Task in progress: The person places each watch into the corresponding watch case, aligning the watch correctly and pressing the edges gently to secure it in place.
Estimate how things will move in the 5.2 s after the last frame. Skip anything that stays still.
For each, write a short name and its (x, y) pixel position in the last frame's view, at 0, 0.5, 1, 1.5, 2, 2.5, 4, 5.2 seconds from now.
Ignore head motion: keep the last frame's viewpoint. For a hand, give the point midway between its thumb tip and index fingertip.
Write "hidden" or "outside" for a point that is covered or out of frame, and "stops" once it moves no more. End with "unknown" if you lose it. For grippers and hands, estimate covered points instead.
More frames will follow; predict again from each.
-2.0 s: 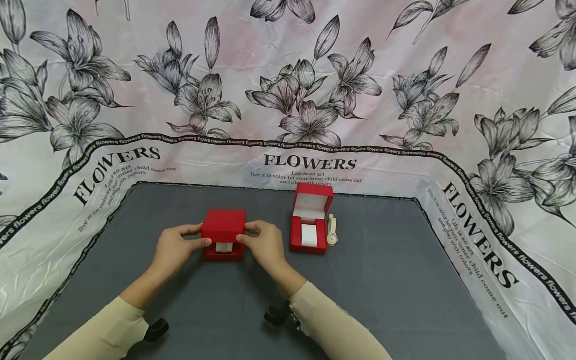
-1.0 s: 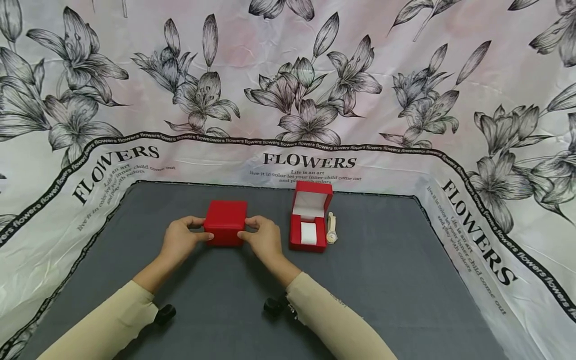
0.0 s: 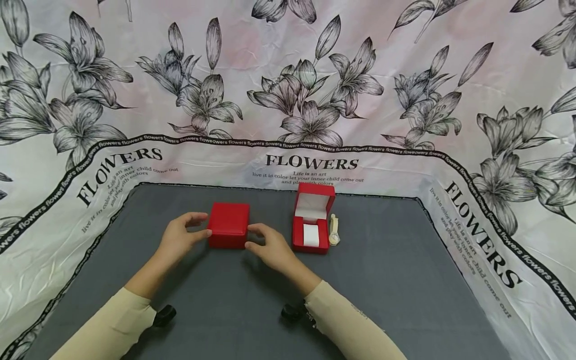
left hand: (215, 223) (237, 220) (275, 222) (303, 228) (312, 229) stops
right hand: (252, 234) (273, 236) (304, 232) (332, 230) (345, 228) (350, 229) (341, 235) (339, 235)

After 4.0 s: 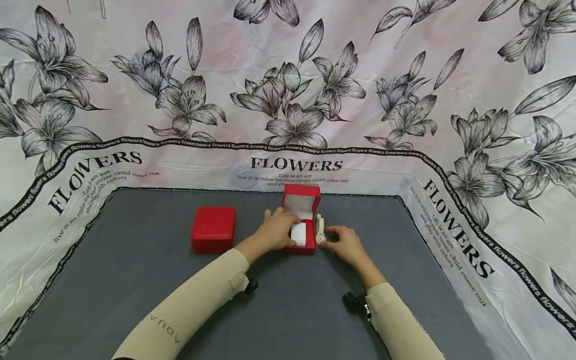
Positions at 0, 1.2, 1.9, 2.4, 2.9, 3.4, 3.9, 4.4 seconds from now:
cream and gold wristwatch: (320, 233) (320, 233) (322, 231) (319, 229) (318, 234) (318, 237) (319, 233) (300, 226)
white watch cushion: (299, 234) (299, 233) (300, 232) (300, 230) (302, 230) (301, 228) (297, 221) (290, 236)
left hand: (303, 231) (303, 230) (302, 231) (301, 229) (302, 228) (302, 227) (298, 220) (294, 232)
right hand: (327, 235) (326, 235) (324, 231) (322, 230) (320, 236) (319, 240) (320, 234) (305, 222)

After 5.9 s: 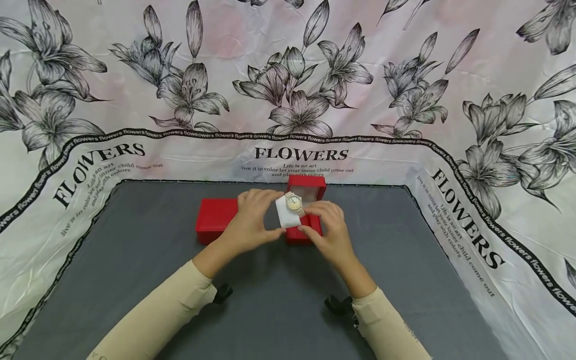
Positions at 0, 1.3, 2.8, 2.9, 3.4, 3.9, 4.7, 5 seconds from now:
cream and gold wristwatch: (294, 203) (289, 206) (292, 218) (291, 218) (289, 219) (286, 215) stops
right hand: (306, 219) (300, 223) (299, 222) (299, 221) (298, 222) (294, 220) (288, 216) (288, 218)

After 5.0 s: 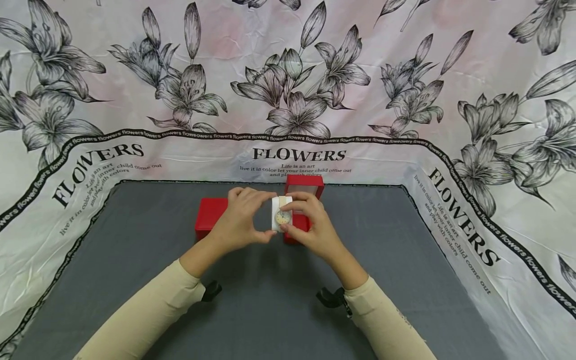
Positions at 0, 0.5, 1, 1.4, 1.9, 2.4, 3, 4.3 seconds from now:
cream and gold wristwatch: (283, 216) (283, 213) (285, 212) (289, 214) (300, 212) (305, 211) (304, 216) (303, 220)
white watch cushion: (281, 214) (283, 212) (285, 212) (289, 213) (300, 212) (305, 212) (304, 217) (303, 223)
left hand: (280, 212) (281, 211) (284, 211) (288, 213) (299, 211) (304, 211) (304, 215) (305, 222)
right hand: (287, 217) (289, 213) (297, 212) (301, 213) (312, 212) (316, 212) (315, 216) (313, 221)

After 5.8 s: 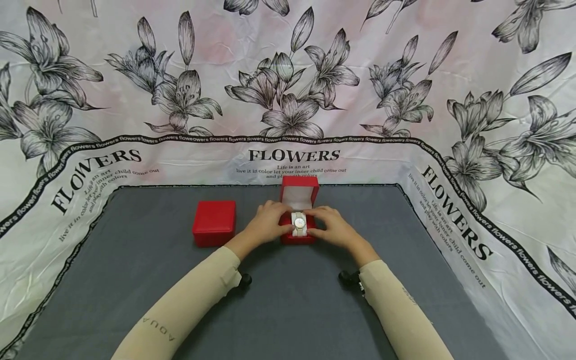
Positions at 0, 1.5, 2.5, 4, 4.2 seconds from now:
left hand: (299, 218) (290, 183) (290, 188) (290, 196) (292, 197)
right hand: (310, 221) (320, 183) (323, 191) (322, 198) (322, 199)

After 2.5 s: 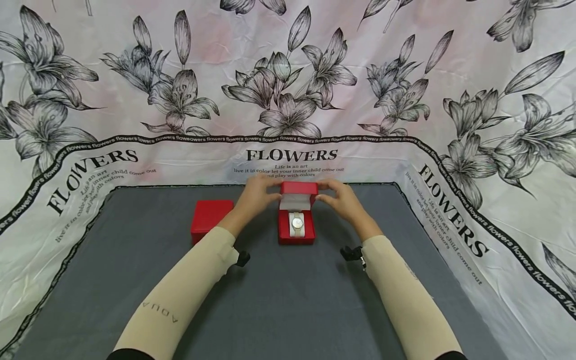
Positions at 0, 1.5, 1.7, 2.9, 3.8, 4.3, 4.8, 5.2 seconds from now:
left hand: (288, 187) (288, 196) (290, 196) (291, 200) (289, 206) (290, 208) (289, 210) (289, 213)
right hand: (321, 190) (320, 198) (320, 198) (319, 202) (319, 207) (320, 210) (320, 213) (320, 216)

